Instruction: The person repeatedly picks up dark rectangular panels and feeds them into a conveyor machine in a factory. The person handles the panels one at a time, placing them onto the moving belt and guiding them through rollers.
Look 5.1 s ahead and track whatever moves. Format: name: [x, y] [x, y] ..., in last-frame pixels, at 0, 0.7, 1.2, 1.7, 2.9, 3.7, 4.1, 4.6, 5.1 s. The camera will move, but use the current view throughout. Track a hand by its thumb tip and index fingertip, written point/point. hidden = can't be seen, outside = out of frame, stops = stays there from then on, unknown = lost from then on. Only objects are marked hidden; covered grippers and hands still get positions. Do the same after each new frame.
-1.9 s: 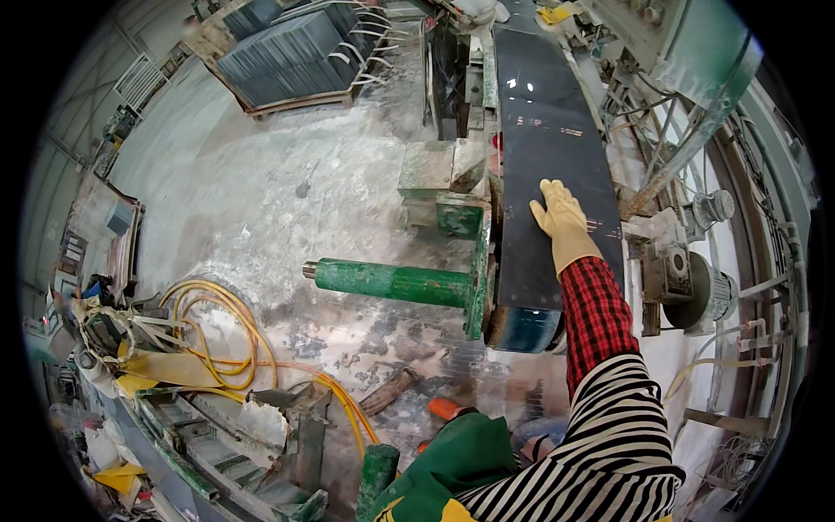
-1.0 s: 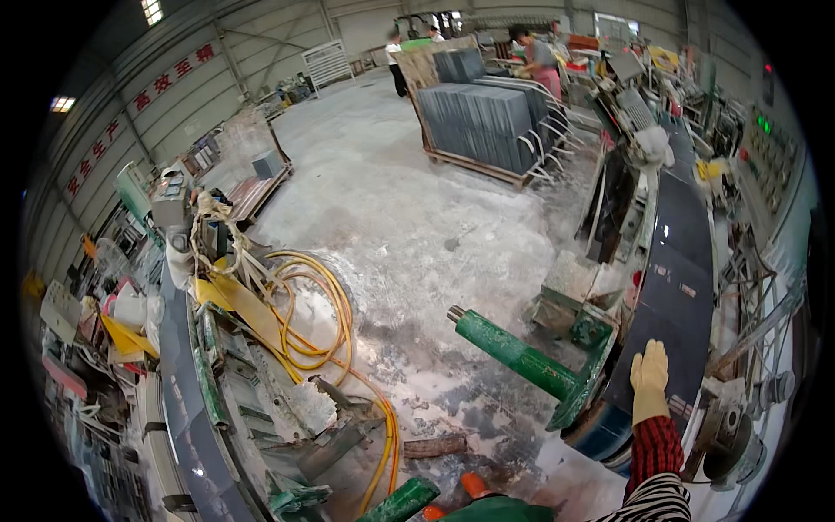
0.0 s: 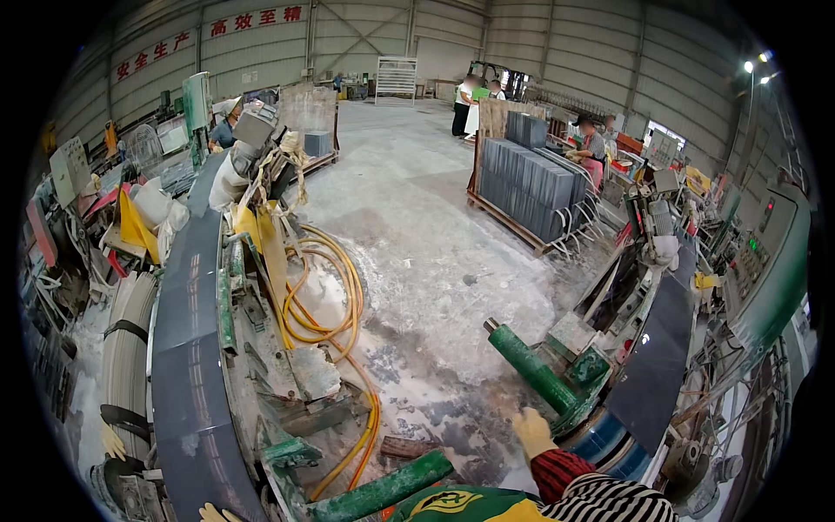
dark gray stone panel with a pale smudge: [209, 472] [209, 472] [209, 472] [209, 472] [209, 472] [209, 472] [220, 521] [221, 515] outside
left hand: [222, 511]/[209, 506] [208, 514]/[196, 509] [211, 519]/[197, 513] [213, 519]/[201, 515] outside outside outside outside outside
right hand: [518, 414]/[524, 413] [490, 442]/[486, 442] [500, 454]/[492, 447] [483, 444]/[484, 444] [478, 450]/[482, 450] [477, 434]/[478, 436] [312, 450]/[309, 437] [233, 461]/[235, 450] outside/[249, 514]

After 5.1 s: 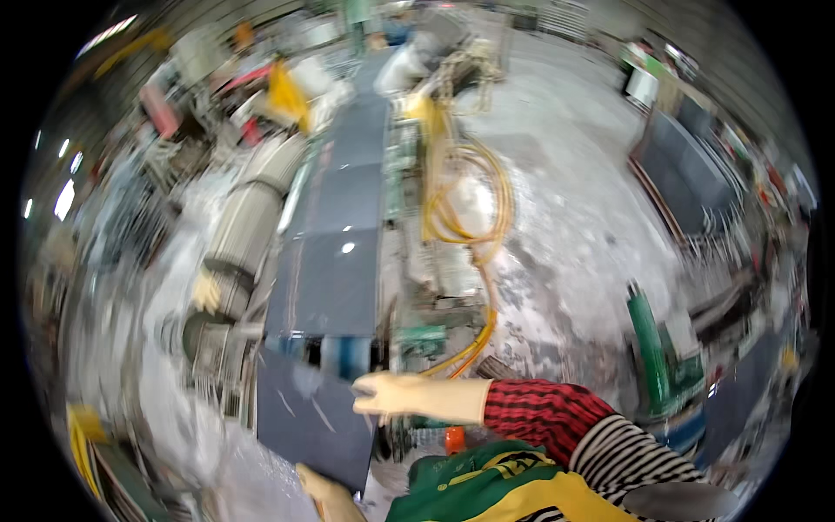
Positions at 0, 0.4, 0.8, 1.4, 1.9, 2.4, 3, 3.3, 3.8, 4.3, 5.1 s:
dark gray stone panel with a pale smudge: [313, 415] [484, 415] [640, 371] [709, 452] [713, 445] [715, 438] [713, 440] [710, 442] [713, 442] [705, 439] [705, 439]
left hand: [297, 458]/[307, 451] [310, 407]/[314, 397] [508, 342]/[500, 331] [666, 408]/[663, 401] [670, 410]/[669, 404] [674, 410]/[673, 401] [680, 407]/[678, 397] [681, 410]/[679, 396] [658, 385]/[652, 373] [550, 376]/[540, 365] [377, 406]/[358, 385]
right hand: [356, 407]/[355, 393] [437, 405]/[427, 389] [607, 423]/[600, 411] [643, 511]/[639, 506] [645, 507]/[639, 504] [650, 504]/[643, 503] [655, 499]/[648, 497] [657, 495]/[650, 495] [659, 494]/[653, 493] [639, 507]/[631, 501] [594, 480]/[591, 484]

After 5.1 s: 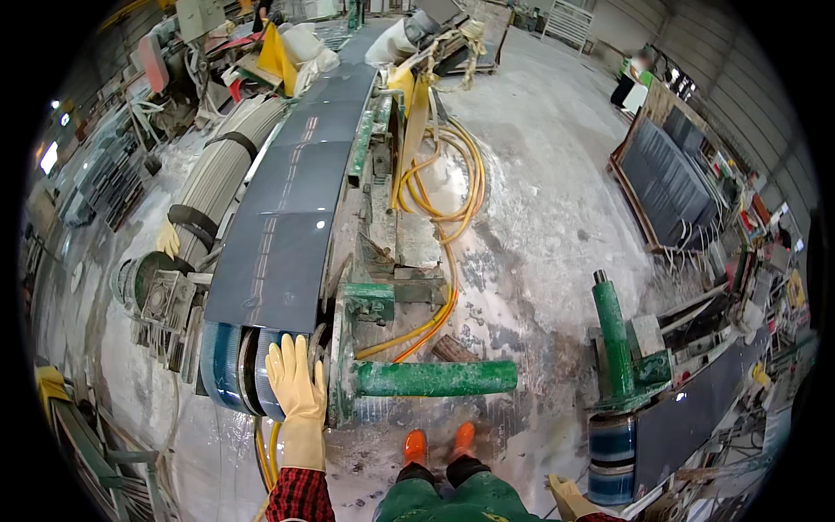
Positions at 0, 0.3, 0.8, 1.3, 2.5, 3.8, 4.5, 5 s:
left hand: [317, 365]/[299, 339] [315, 367]/[298, 342] [315, 378]/[296, 353] [309, 467]/[293, 455] [340, 475]/[337, 473] [353, 487]/[353, 482] [349, 487]/[351, 485] [349, 482]/[354, 484]
right hand: [549, 475]/[545, 479] [529, 461]/[525, 464] [523, 465]/[519, 468] [514, 476]/[510, 480] [509, 476]/[507, 474] [503, 480]/[500, 477] stops

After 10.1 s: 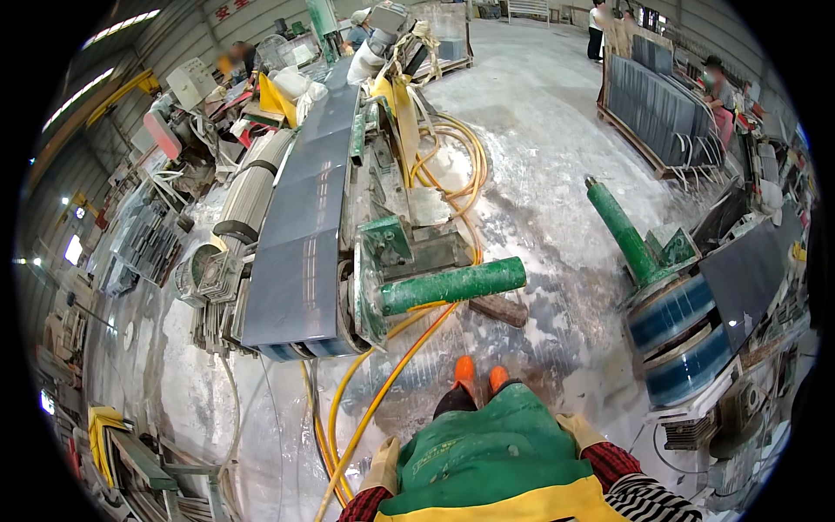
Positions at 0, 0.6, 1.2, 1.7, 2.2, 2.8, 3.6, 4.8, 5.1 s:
dark gray stone panel: [292, 288] [292, 288] [292, 288] [312, 296] [299, 254] [266, 218] [580, 187] [722, 302] [723, 301]
left hand: [397, 438]/[395, 436] [383, 440]/[377, 426] [295, 368]/[310, 357] [278, 361]/[296, 355] [279, 367]/[294, 358] [275, 371]/[289, 368] [467, 211]/[470, 217] [685, 278]/[679, 284] [689, 276]/[683, 282]
right hand: [556, 416]/[554, 416] [556, 417]/[555, 421] [582, 415]/[580, 415] [576, 397]/[574, 397] [412, 272]/[404, 270] [327, 270]/[333, 264] [571, 310]/[585, 296] [681, 388]/[696, 394] [683, 385]/[697, 393]

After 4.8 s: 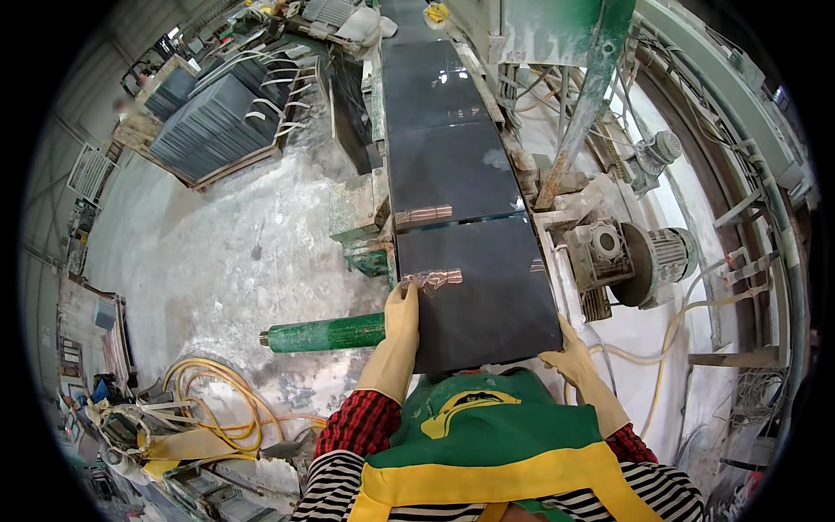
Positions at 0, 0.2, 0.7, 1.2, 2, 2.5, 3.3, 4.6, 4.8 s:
dark gray stone panel: [476, 292] [476, 287] [471, 279] [472, 270] [468, 264] [465, 281] [459, 274] hidden hidden
left hand: [412, 285]/[413, 282] [411, 277]/[413, 276] [408, 269]/[393, 246] [436, 356]/[440, 310] [429, 350]/[426, 311] [359, 434]/[335, 423] outside outside outside
right hand: [540, 352]/[553, 312] [537, 345]/[551, 308] [551, 335]/[564, 302] [508, 346]/[504, 301] [484, 341]/[479, 312] [446, 326]/[435, 314] [459, 339]/[455, 323] [372, 402]/[368, 393] [399, 373]/[394, 364]

